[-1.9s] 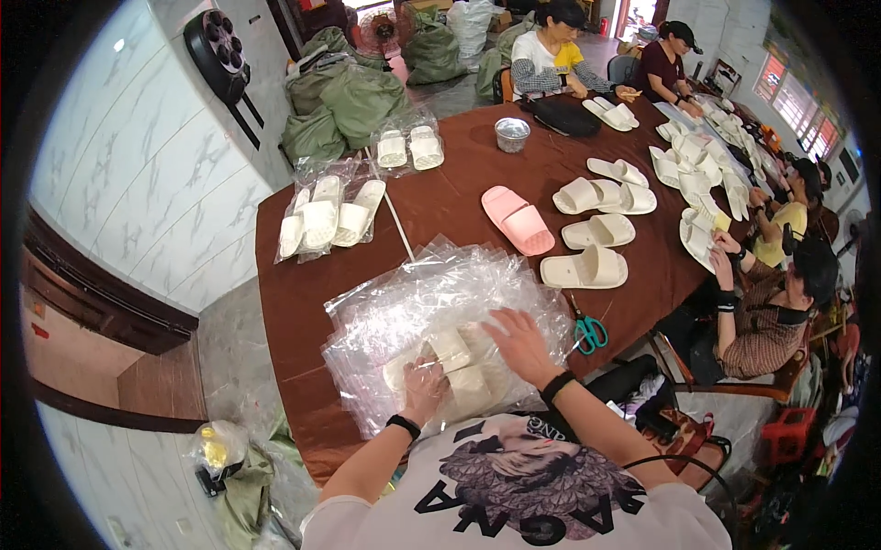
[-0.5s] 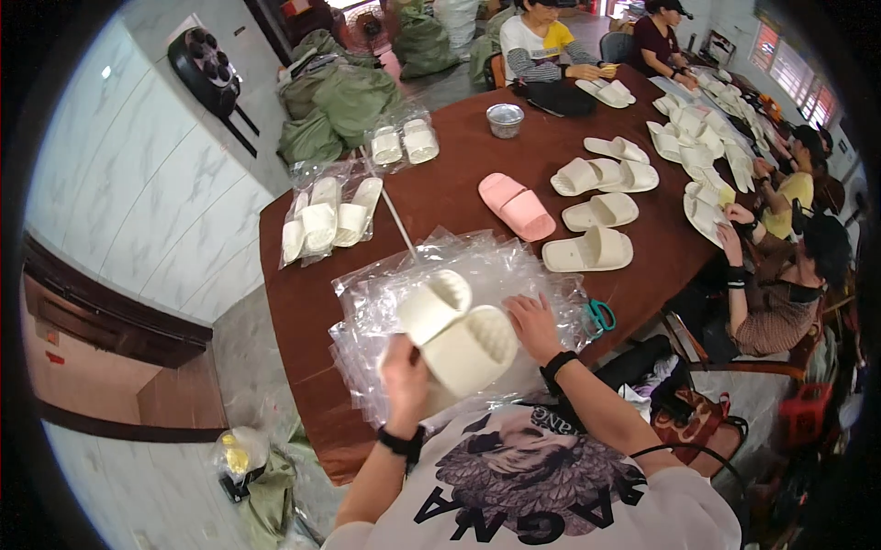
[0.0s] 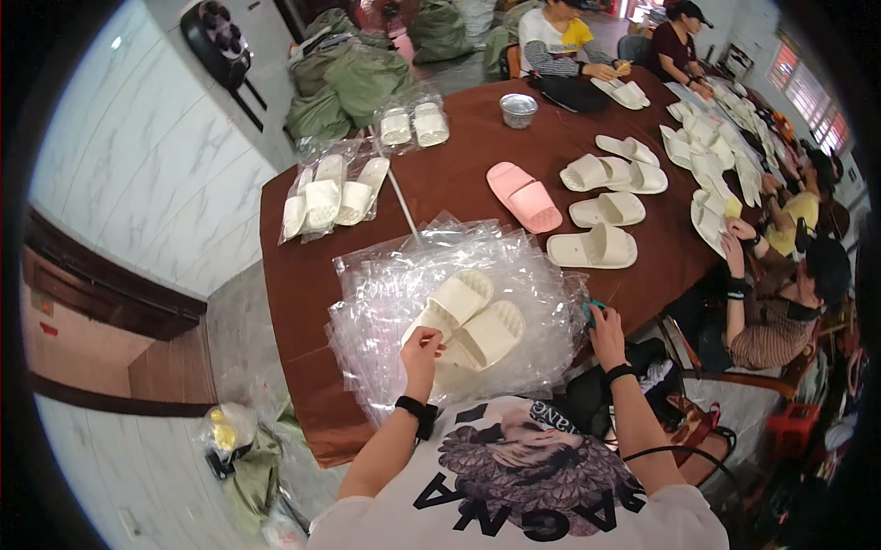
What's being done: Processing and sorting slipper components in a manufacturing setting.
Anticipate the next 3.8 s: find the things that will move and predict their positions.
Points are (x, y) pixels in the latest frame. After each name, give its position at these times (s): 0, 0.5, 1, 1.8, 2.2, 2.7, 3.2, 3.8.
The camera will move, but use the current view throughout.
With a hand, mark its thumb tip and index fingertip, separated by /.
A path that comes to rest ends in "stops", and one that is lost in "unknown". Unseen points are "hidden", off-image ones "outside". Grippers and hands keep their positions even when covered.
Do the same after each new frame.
pair of cream slippers: (465, 326) (459, 328) (458, 332) (454, 334) (447, 331) (439, 342) (439, 342) (449, 333)
teal-handled scissors: (592, 311) (600, 306) (606, 311) (604, 305) (479, 347) (549, 289) (624, 293) (609, 309)
left hand: (439, 335)/(440, 335) (442, 331)/(444, 331) (439, 336)/(440, 335) (441, 337)/(443, 336) (443, 333)/(442, 334) (334, 388)/(335, 389) (333, 507)/(332, 507) (408, 349)/(400, 335)
right hand: (594, 329)/(595, 306) (598, 325)/(604, 296) (612, 320)/(604, 298) (597, 306)/(598, 290) (469, 340)/(472, 354) (553, 296)/(544, 270) (621, 295)/(624, 277) (495, 347)/(481, 344)

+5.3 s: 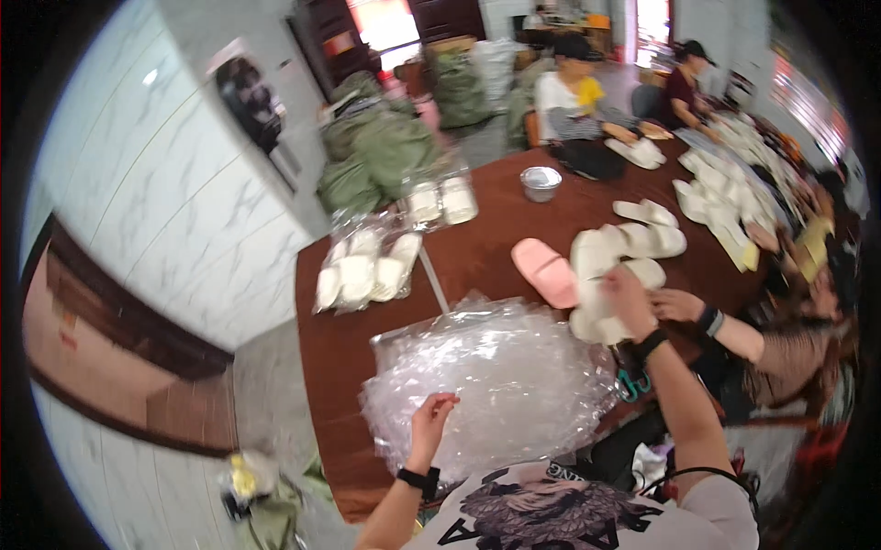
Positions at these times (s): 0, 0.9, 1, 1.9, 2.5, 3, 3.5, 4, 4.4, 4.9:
pair of cream slippers: (596, 282) (660, 243) stops
pair of cream slippers: (346, 272) (359, 274) (367, 278) (457, 294) (515, 391) (502, 398) (500, 401) (499, 402) (499, 403) (491, 402)
clear plastic bag: (346, 268) (355, 276) (364, 279) (447, 293) (529, 390) (518, 400) (515, 402) (518, 398) stops
left hand: (450, 404)/(452, 397) (371, 277)/(376, 278) (386, 273)/(391, 273) (488, 410)/(483, 388) (431, 422)/(427, 418) (413, 448)/(409, 442) (453, 418)/(463, 409) (491, 408)/(505, 395) (490, 420)/(503, 407) (494, 424)/(506, 415)
right hand: (602, 284)/(606, 277) (553, 321)/(549, 317) (539, 323)/(535, 317) (496, 255)/(486, 259) (569, 363)/(570, 352) (565, 369)/(563, 360) (559, 375)/(559, 366) (553, 380)/(550, 370) (562, 376)/(559, 369) (555, 380)/(554, 374)

